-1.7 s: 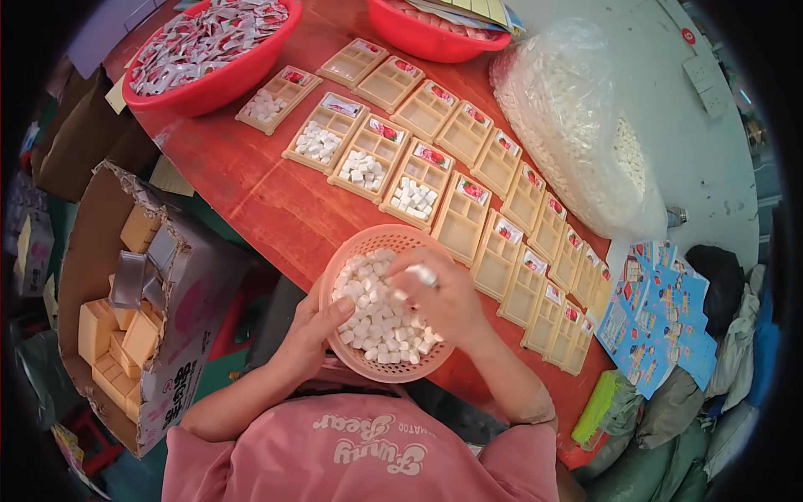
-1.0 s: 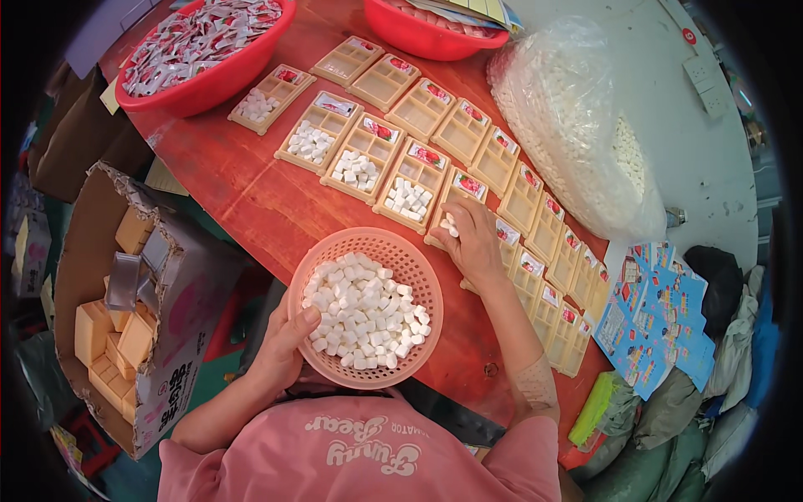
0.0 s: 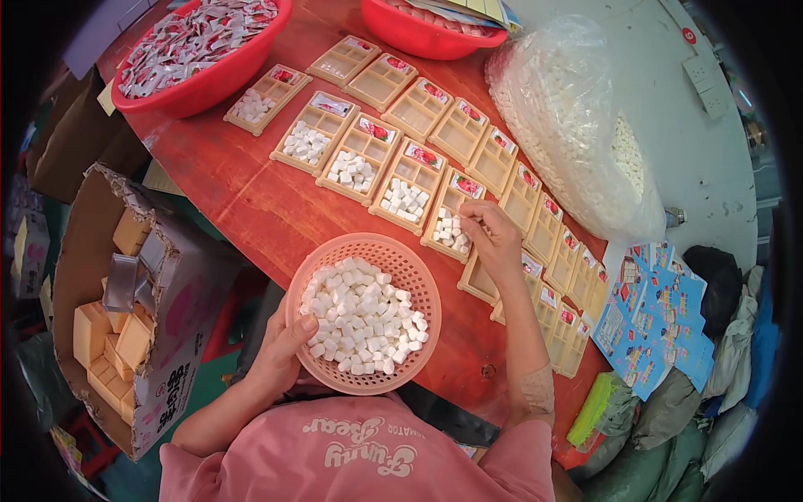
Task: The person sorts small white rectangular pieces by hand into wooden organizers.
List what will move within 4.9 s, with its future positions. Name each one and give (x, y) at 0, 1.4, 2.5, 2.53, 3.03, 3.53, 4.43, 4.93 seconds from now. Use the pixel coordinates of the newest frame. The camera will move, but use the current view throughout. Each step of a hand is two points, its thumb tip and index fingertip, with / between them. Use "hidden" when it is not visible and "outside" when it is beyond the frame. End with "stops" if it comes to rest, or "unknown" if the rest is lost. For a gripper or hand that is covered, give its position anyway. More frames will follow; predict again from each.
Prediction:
pink perforated plastic basket: hidden (362, 318) (405, 336) (405, 335) (417, 333) (404, 329) stops
handful of small white pieces: hidden hidden (385, 338) (386, 337) (404, 332) (478, 268) (480, 275) (480, 275)
right hand: (464, 222)/(463, 214) (460, 224)/(458, 216) (379, 356)/(375, 329) (376, 357)/(372, 328) (402, 340)/(396, 316) (473, 271)/(479, 254) (498, 269)/(500, 256) (496, 276)/(501, 270)

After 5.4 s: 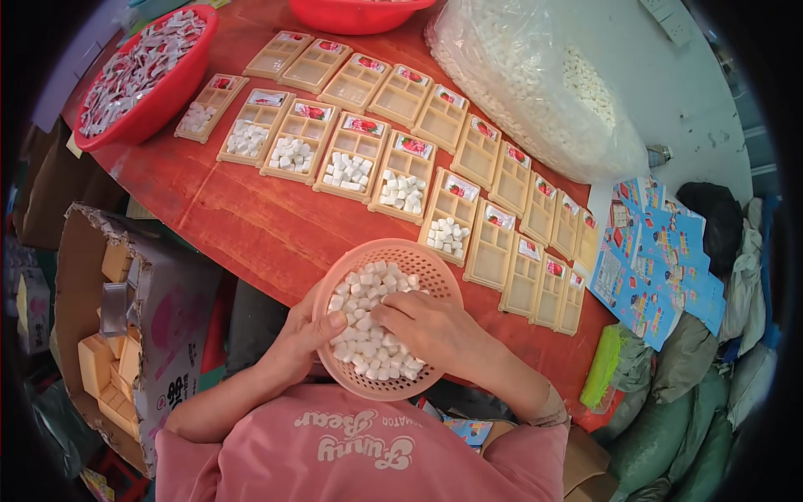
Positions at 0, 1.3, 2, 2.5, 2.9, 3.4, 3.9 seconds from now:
pink perforated plastic basket: (388, 319) (379, 310) hidden hidden (376, 310) (389, 320) (418, 337)
right hand: (390, 334)/(378, 313) (454, 236)/(451, 226) (461, 246)/(463, 240) (451, 221)/(443, 212) (459, 233)/(457, 226) (399, 336)/(399, 297) (387, 365)/(384, 336)

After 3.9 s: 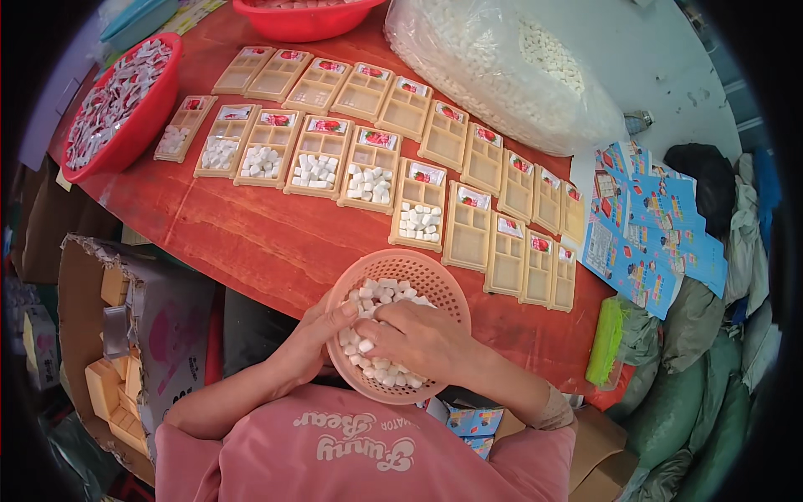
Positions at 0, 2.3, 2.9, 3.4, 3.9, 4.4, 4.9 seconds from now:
pink perforated plastic basket: (398, 326) hidden (415, 323) stops
handful of small white pieces: (374, 334) (465, 244) stops
handful of small white pieces: hidden hidden hidden (410, 319) (516, 258) (502, 258) (503, 267)
right hand: (371, 358)/(365, 329) (490, 224)/(480, 222) (391, 356)/(402, 296) (403, 338)/(400, 314) (500, 253)/(504, 240) (495, 262)/(498, 248) (501, 242)/(497, 237)

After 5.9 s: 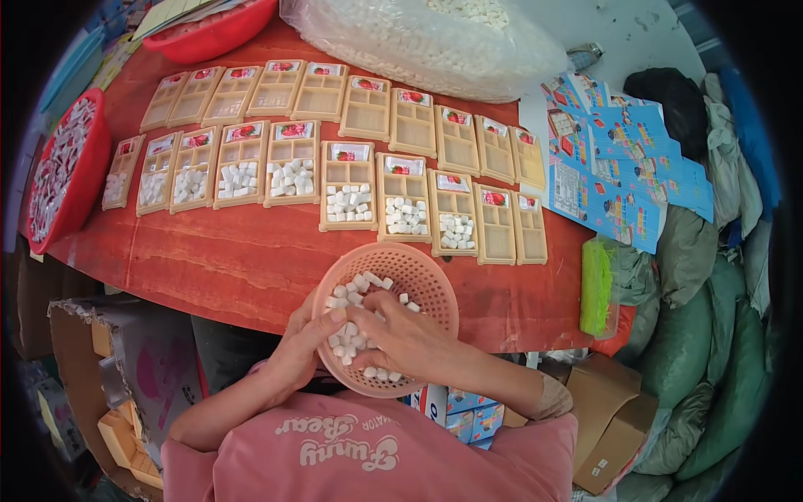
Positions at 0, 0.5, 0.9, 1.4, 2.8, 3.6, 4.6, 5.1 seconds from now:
handful of small white pieces: hidden (375, 313) (479, 242) (495, 231) stops
left hand: (339, 307)/(349, 283) (347, 311)/(353, 280) (345, 312)/(348, 282) (337, 313)/(342, 286) (336, 320)/(341, 290) (350, 310)/(354, 280) (359, 311)/(362, 279) (352, 311)/(355, 281)
right hand: (358, 361)/(346, 313) (371, 330)/(363, 309) (467, 244)/(466, 235) (489, 237)/(490, 221) (497, 247)/(501, 240) (449, 301)/(449, 281) (465, 254)/(463, 245) (472, 241)/(473, 229)

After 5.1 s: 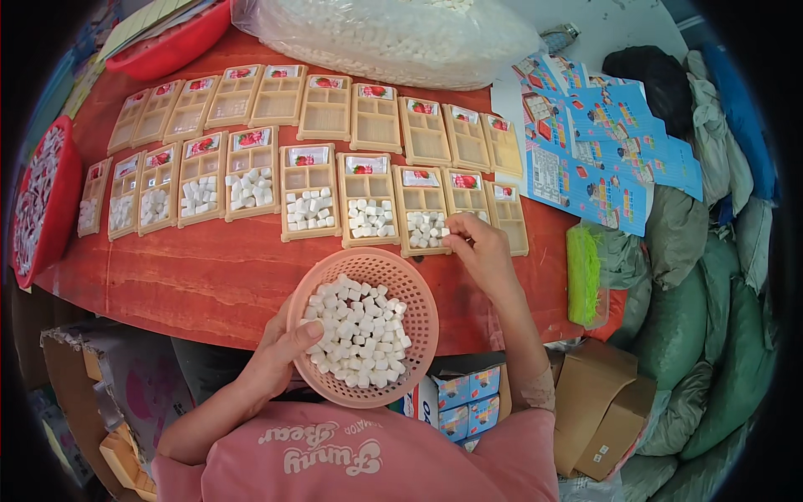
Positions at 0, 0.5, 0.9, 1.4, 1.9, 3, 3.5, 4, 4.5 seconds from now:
pink perforated plastic basket: (363, 328) (364, 328) (365, 329) (366, 327) (372, 330) (391, 313) (392, 315) (393, 317) hidden
handful of small white pieces: hidden hidden hidden hidden hidden (376, 313) (514, 253) (515, 227) (514, 229)
right hand: (446, 238)/(447, 225) (448, 238)/(448, 224) (483, 208)/(485, 203) (492, 208)/(492, 203) (477, 224)/(475, 212) (369, 321)/(354, 288) (503, 223)/(495, 220) (505, 223)/(509, 215) (520, 204)/(516, 201)

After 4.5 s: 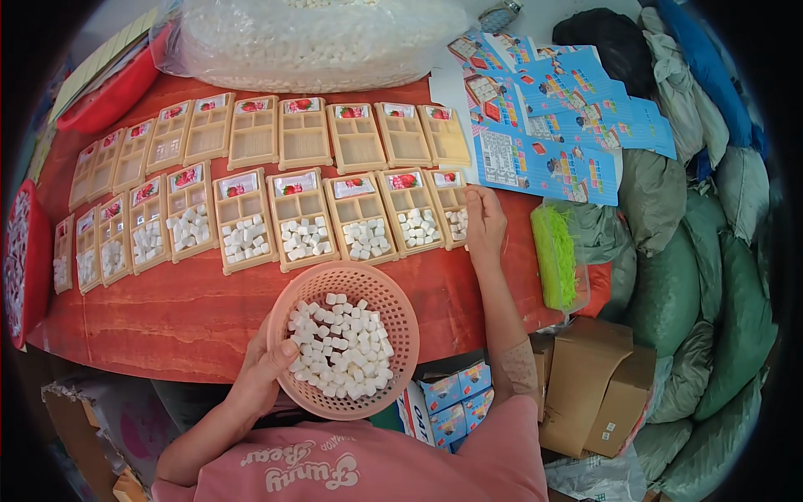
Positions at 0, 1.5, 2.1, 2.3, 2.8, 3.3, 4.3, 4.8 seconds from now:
pink perforated plastic basket: hidden (366, 341) (374, 340) (368, 335) (363, 338) (362, 337) (359, 329) (357, 325)
few small white pieces: hidden hidden (371, 332) (394, 308) (467, 226) hidden hidden hidden
right hand: (470, 193)/(466, 190) (352, 335)/(340, 314) (376, 334)/(362, 311) (396, 313)/(389, 296) (462, 231)/(461, 207) (468, 226)/(469, 216) (463, 228)/(465, 216) (398, 300)/(395, 272)

